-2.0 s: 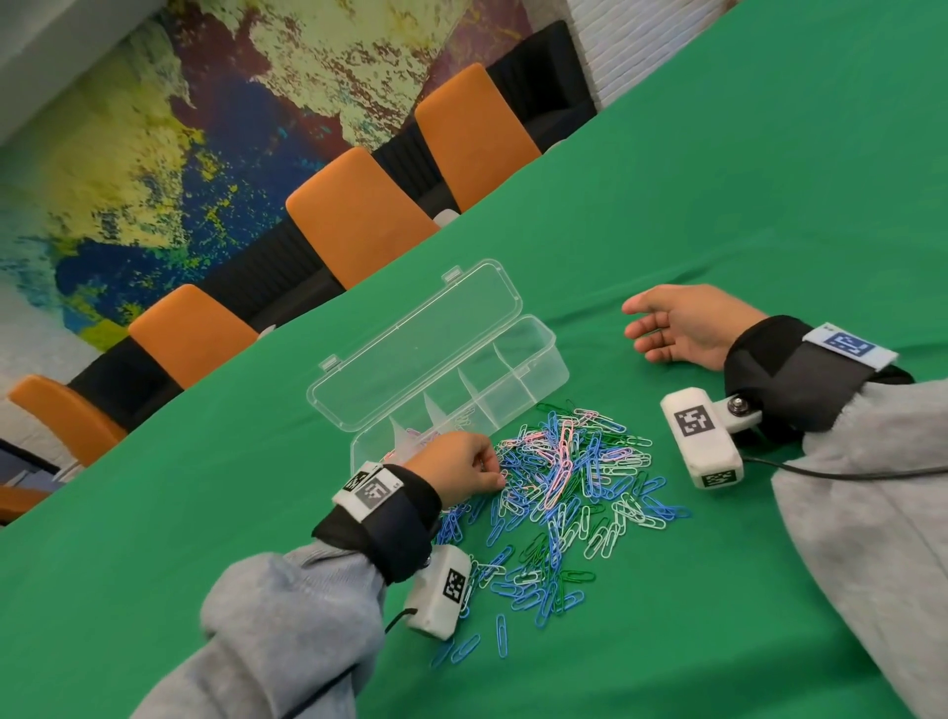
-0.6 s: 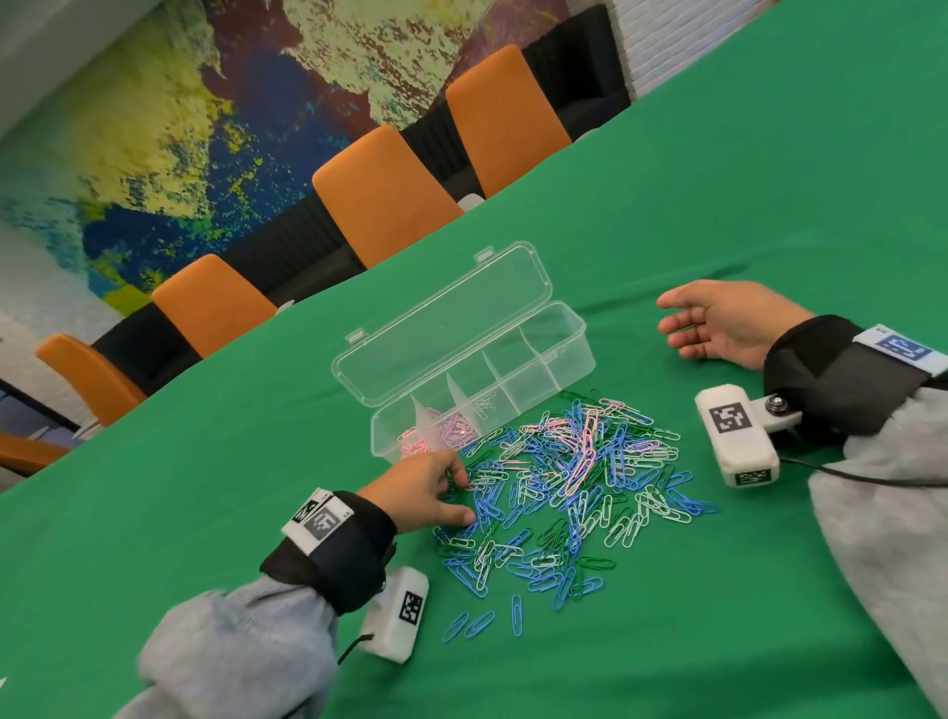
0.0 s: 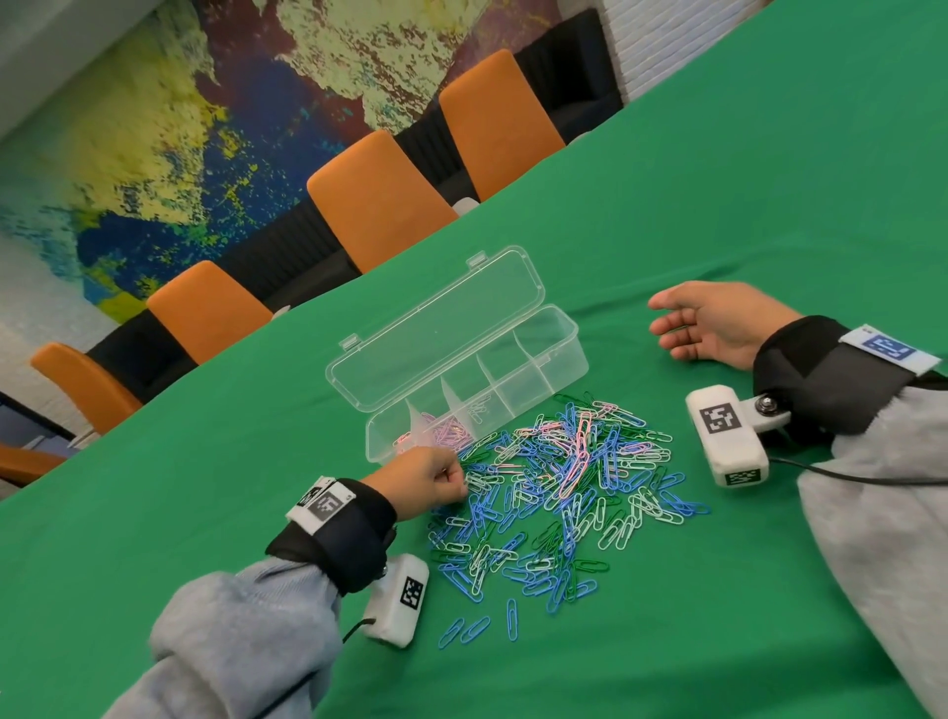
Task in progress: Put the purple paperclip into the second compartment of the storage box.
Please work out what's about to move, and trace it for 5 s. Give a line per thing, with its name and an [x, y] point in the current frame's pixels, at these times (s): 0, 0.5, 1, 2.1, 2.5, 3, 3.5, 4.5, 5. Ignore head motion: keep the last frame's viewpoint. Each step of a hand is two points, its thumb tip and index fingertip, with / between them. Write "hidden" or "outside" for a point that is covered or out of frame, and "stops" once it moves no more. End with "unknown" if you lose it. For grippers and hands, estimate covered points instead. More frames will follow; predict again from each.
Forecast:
left hand: [463, 483]/[456, 488] [447, 429]/[489, 422] [352, 342]/[395, 356] [476, 422]/[474, 428] [397, 378]/[389, 366] [467, 519]/[481, 516] [464, 462]/[460, 469] [483, 508]/[501, 516] [500, 495]/[494, 489]

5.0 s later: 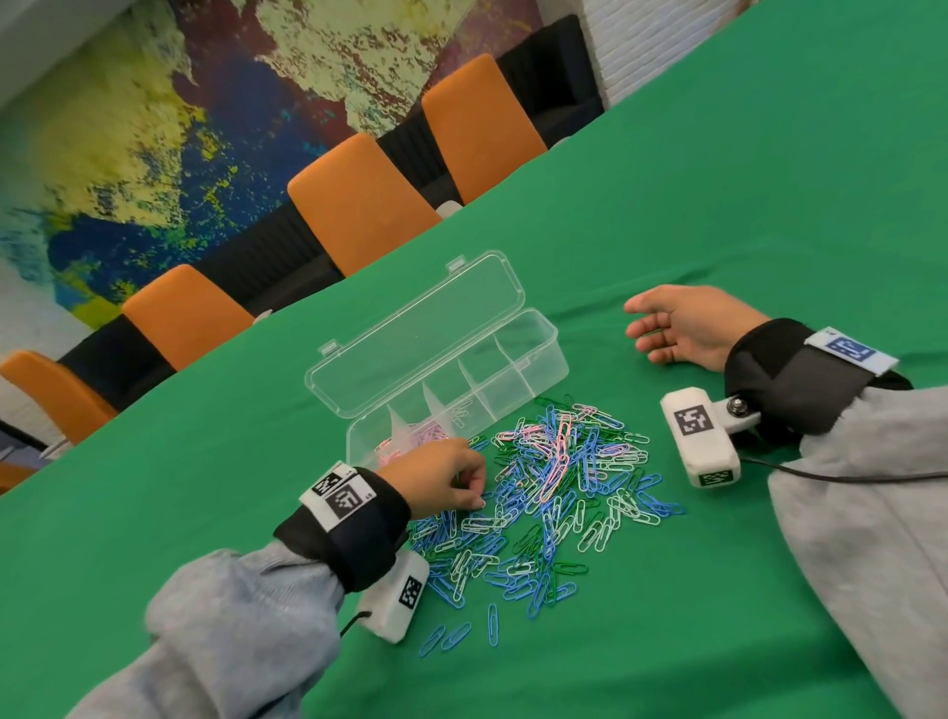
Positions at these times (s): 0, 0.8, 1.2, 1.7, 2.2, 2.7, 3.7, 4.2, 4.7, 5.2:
pair of pink paperclips: hidden hidden hidden [476, 441] [434, 443] hidden hidden hidden hidden hidden
bunch of pink paperclips: hidden hidden hidden hidden hidden hidden hidden [407, 446] [427, 465] [436, 468]
left hand: [482, 500]/[475, 494] [461, 436]/[476, 431] [519, 476]/[502, 470] [484, 451]/[469, 457] [406, 415]/[441, 413] [343, 354]/[370, 371] [500, 443]/[499, 442] [413, 434]/[414, 434] [411, 450]/[446, 434] [417, 448]/[453, 439]
right hand: [631, 305]/[632, 310] [631, 306]/[633, 310] [630, 305]/[633, 309] [630, 305]/[631, 308] [630, 308]/[631, 311] [631, 306]/[632, 310] [629, 305]/[631, 308] [626, 318]/[623, 322] [529, 425]/[527, 429] [512, 418]/[509, 422]

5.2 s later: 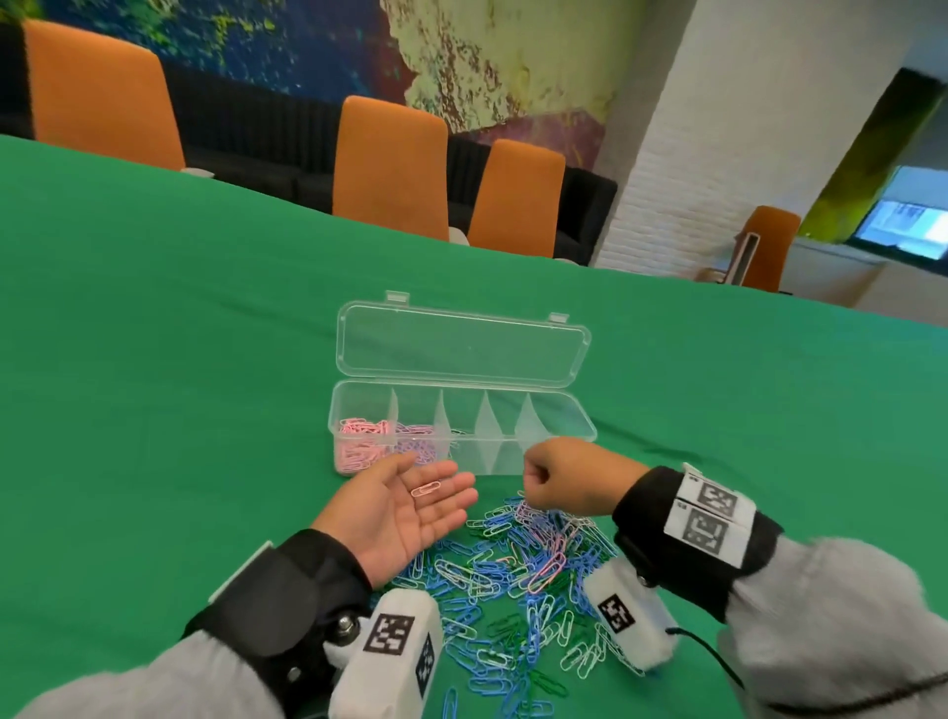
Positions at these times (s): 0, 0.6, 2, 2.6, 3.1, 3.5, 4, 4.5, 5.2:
bunch of pink paperclips: [425, 489] [428, 493] [443, 510] [418, 500] [430, 509] stops
left hand: [418, 456]/[461, 471] [420, 456]/[468, 477] [432, 459]/[481, 487] [419, 459]/[451, 471] [429, 460]/[474, 480] [432, 461]/[477, 482] [431, 466]/[458, 477] [434, 471]/[468, 482] [424, 461]/[474, 480]
right hand: [531, 487]/[537, 492] [511, 490]/[503, 476] [507, 484]/[517, 482] [578, 542]/[573, 529] [584, 524]/[566, 523] [534, 471]/[525, 457] [558, 557]/[547, 540] [549, 541]/[562, 537] [507, 564]/[511, 558]

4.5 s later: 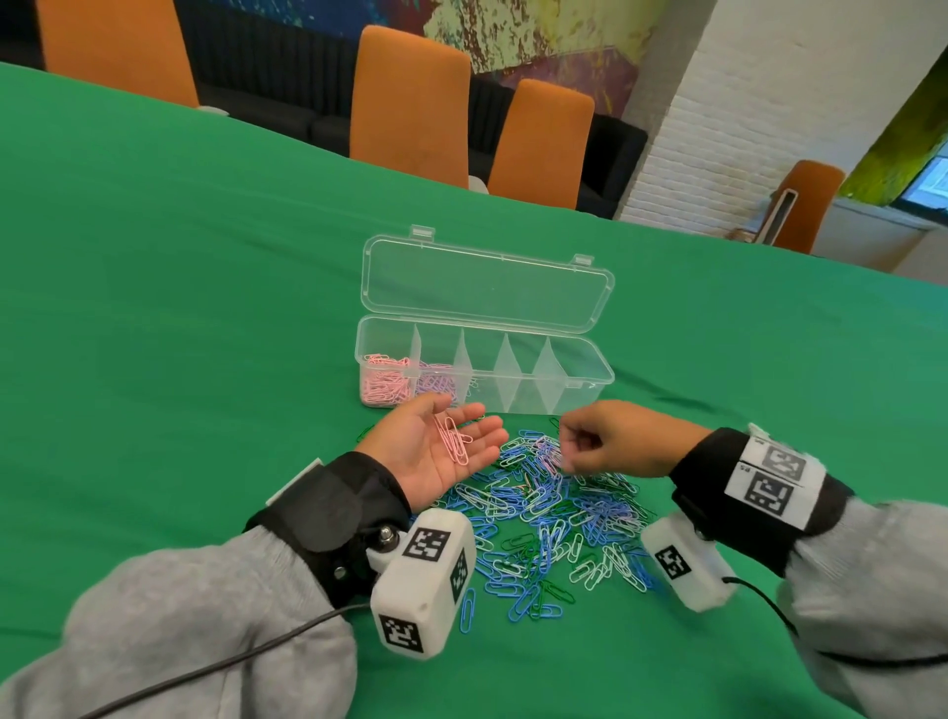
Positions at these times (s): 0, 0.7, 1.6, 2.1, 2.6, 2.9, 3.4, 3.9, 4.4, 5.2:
left hand: [455, 400]/[487, 412] [445, 391]/[493, 411] [446, 390]/[490, 407] [442, 389]/[484, 405] [427, 290]/[424, 319] [447, 282]/[471, 285] [403, 291]/[424, 265] [353, 270]/[380, 268] [313, 324]/[348, 330] [326, 335]/[348, 336]
right hand: [562, 470]/[575, 466] [521, 489]/[525, 483] [550, 474]/[546, 476] [545, 466]/[538, 465] [606, 417]/[608, 423] [639, 423]/[642, 430] [645, 414]/[644, 421] [469, 337]/[442, 358] [473, 348]/[428, 379] [450, 349]/[441, 373]

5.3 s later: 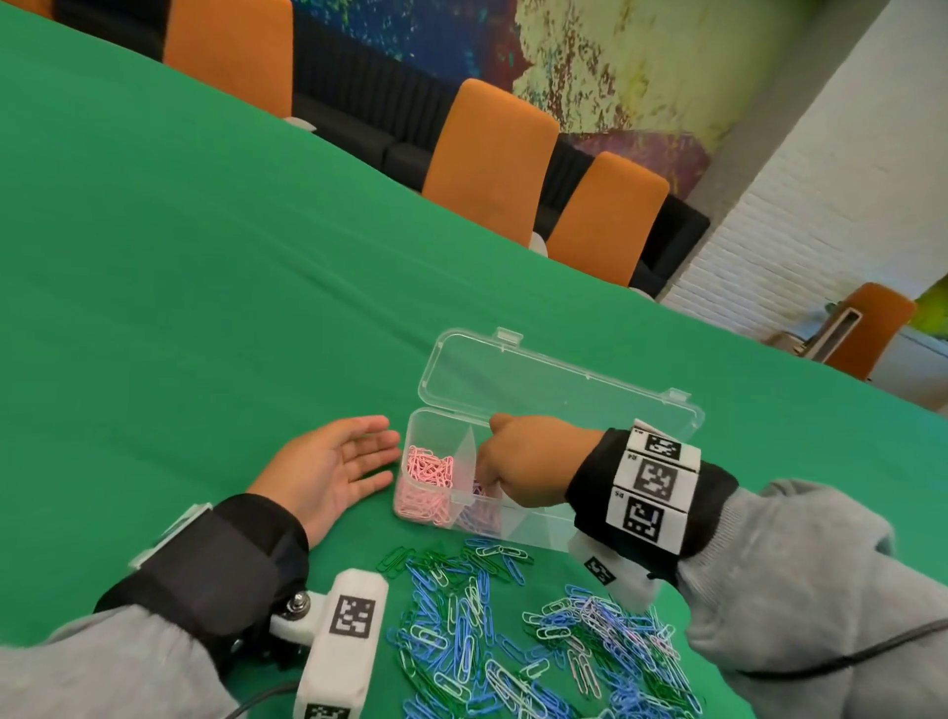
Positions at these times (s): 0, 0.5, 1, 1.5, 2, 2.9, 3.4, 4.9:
left hand: [369, 423]/[391, 426] [360, 420]/[381, 421] [363, 420]/[384, 421] [364, 419]/[386, 421] [366, 419]/[388, 420] [365, 419]/[387, 420] [405, 435]/[411, 411] [365, 415]/[386, 414]
right hand: [505, 468]/[495, 487] [511, 457]/[493, 477] [511, 427]/[489, 454] [516, 471]/[486, 492] [533, 432]/[485, 470] [488, 468]/[481, 484] [488, 479]/[476, 492] [499, 460]/[491, 448]

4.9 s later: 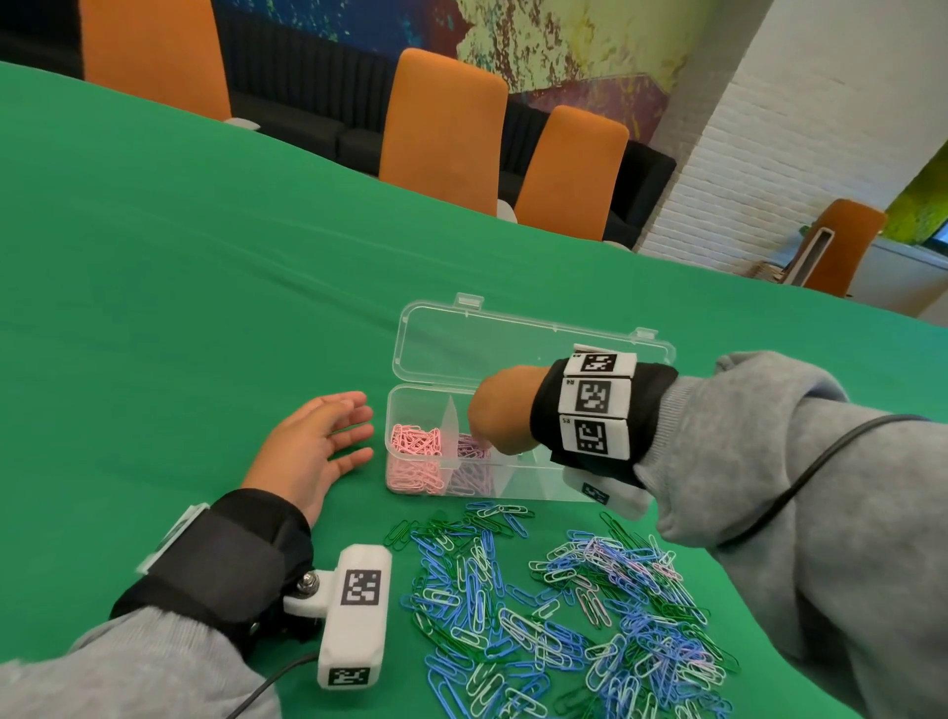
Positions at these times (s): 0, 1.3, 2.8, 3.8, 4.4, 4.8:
left hand: [348, 403]/[368, 399] [349, 406]/[368, 402] [373, 411]/[384, 395] [396, 443]/[406, 413] [405, 442]/[412, 408] [429, 442]/[416, 406]
right hand: [487, 425]/[479, 416] [486, 431]/[483, 434] [507, 403]/[476, 416] [491, 445]/[454, 462] [495, 444]/[461, 467] [500, 447]/[478, 473]

